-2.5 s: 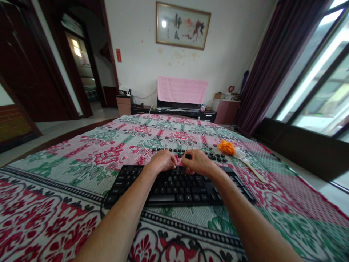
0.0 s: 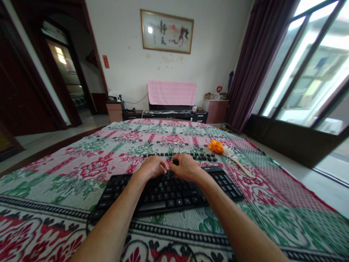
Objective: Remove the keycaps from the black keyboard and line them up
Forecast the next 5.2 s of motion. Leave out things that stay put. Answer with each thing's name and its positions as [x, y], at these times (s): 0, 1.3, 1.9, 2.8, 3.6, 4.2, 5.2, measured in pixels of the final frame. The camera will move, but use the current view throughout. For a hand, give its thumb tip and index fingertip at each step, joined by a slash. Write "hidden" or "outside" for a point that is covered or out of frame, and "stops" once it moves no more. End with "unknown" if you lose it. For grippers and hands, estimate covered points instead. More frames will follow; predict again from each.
left hand: [164, 171]/[167, 171] [165, 172]/[168, 171] [176, 176]/[178, 175] unknown
right hand: [172, 165]/[172, 168] [172, 165]/[173, 168] [171, 165]/[174, 170] [185, 170]/[180, 170] [185, 172]/[180, 171] [181, 162]/[176, 164] [180, 162]/[174, 165]

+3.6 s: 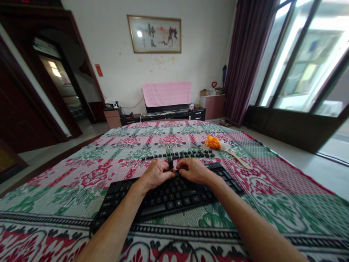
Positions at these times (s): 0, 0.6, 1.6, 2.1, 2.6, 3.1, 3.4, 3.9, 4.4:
black-handled keycap prying tool: [170, 164] [172, 165] [171, 165] [170, 164] [168, 164] [175, 162] [181, 157] [171, 156] [168, 157]
left hand: [173, 174]/[171, 177] [173, 171]/[173, 175] [174, 171]/[177, 175] [174, 172]/[178, 174] [173, 170]/[175, 169] [175, 169]/[177, 173] [181, 164]/[183, 167] [177, 163]/[180, 162] [173, 164]/[176, 164]
right hand: [182, 171]/[178, 170] [176, 161]/[171, 164] [175, 162]/[170, 165] [185, 171]/[177, 167] [185, 172]/[179, 171] [185, 173]/[180, 172] [185, 173]/[183, 171] [179, 174]/[174, 175] [180, 173]/[177, 175]

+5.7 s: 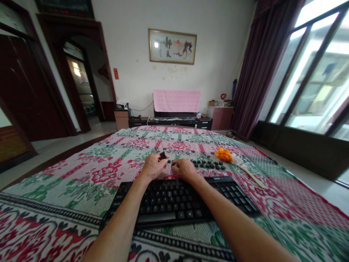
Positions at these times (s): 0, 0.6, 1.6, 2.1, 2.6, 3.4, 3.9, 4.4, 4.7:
black-handled keycap prying tool: [162, 155] [163, 156] [134, 164] [130, 166] [163, 167] [176, 172] [174, 172] stops
black keycap: [173, 164] [175, 165] [186, 165] stops
left hand: [166, 160]/[168, 158] [167, 161]/[169, 159] [141, 169]/[140, 166] [139, 170]/[137, 168] [169, 174]/[170, 170] [178, 179]/[180, 180] [180, 180]/[182, 181] [181, 178]/[179, 183] [179, 181]/[180, 183]
right hand: [175, 167]/[173, 166] [175, 167]/[174, 165] [192, 175]/[194, 183] [192, 177]/[194, 184] [192, 176]/[191, 180] stops

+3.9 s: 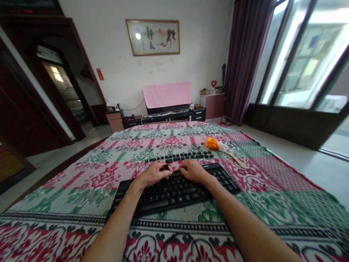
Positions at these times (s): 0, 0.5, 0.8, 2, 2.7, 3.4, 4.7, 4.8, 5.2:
black-handled keycap prying tool: [165, 167] [164, 167] [164, 168] [158, 159] [161, 161] [163, 164] [148, 158] stops
black keycap: hidden hidden hidden [168, 171] [169, 172] [173, 170] [163, 160] stops
left hand: [170, 173]/[173, 174] [171, 172]/[171, 176] [170, 175]/[172, 176] [167, 164]/[168, 163] [169, 166]/[170, 164] [171, 168]/[173, 166] [154, 160]/[156, 158] stops
right hand: [182, 169]/[180, 171] [182, 169]/[180, 172] [183, 169]/[181, 172] [182, 169]/[181, 173] [172, 173]/[168, 173] [176, 171]/[172, 171] [163, 162]/[163, 159] stops

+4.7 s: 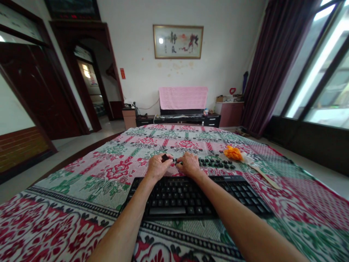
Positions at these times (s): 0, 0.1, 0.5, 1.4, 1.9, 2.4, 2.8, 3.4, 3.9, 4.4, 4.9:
black-handled keycap prying tool: [165, 158] [164, 158] [165, 158] [171, 166] [177, 169] [181, 173] [180, 171] [177, 170] [183, 173] [178, 166] [174, 164]
left hand: [171, 161]/[173, 159] [171, 161]/[173, 159] [172, 161]/[173, 159] [179, 176]/[181, 174] [182, 179]/[185, 179] [185, 181]/[186, 183] [185, 178]/[184, 182] [183, 178]/[186, 178] [188, 179]/[188, 182] [184, 174]/[186, 176] [182, 170]/[184, 171]
right hand: [178, 164]/[178, 162] [178, 164]/[178, 162] [179, 165]/[179, 162] [189, 174]/[186, 178] [188, 175]/[187, 181] [187, 175]/[188, 181] [187, 174]/[190, 182] [186, 174]/[188, 181] [187, 174]/[190, 181] [186, 173]/[188, 180] [184, 178]/[180, 178]

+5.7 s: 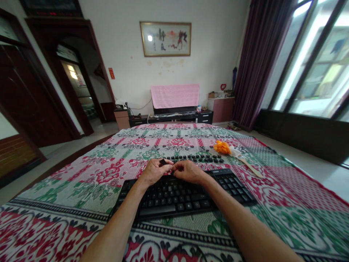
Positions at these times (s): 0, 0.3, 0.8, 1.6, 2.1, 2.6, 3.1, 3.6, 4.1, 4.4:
black-handled keycap prying tool: [162, 162] [150, 156] [149, 154] [150, 155] [150, 155] [151, 157] [158, 166] [166, 171] [162, 168] [159, 167]
black keycap: [172, 172] [173, 169] [163, 158] [163, 163] stops
left hand: [171, 166]/[174, 166] [159, 157]/[160, 156] [157, 156]/[157, 154] [157, 156]/[158, 154] [158, 156]/[159, 154] [160, 161]/[162, 160] [165, 175]/[169, 174] [169, 180]/[171, 181] unknown
right hand: [176, 173]/[173, 173] [177, 169]/[172, 169] [166, 160]/[165, 159] [166, 159]/[167, 162] [164, 162]/[164, 161] [170, 160]/[170, 162] [176, 171]/[171, 172] [176, 171]/[173, 176] [177, 172]/[175, 178] [176, 172]/[177, 178]

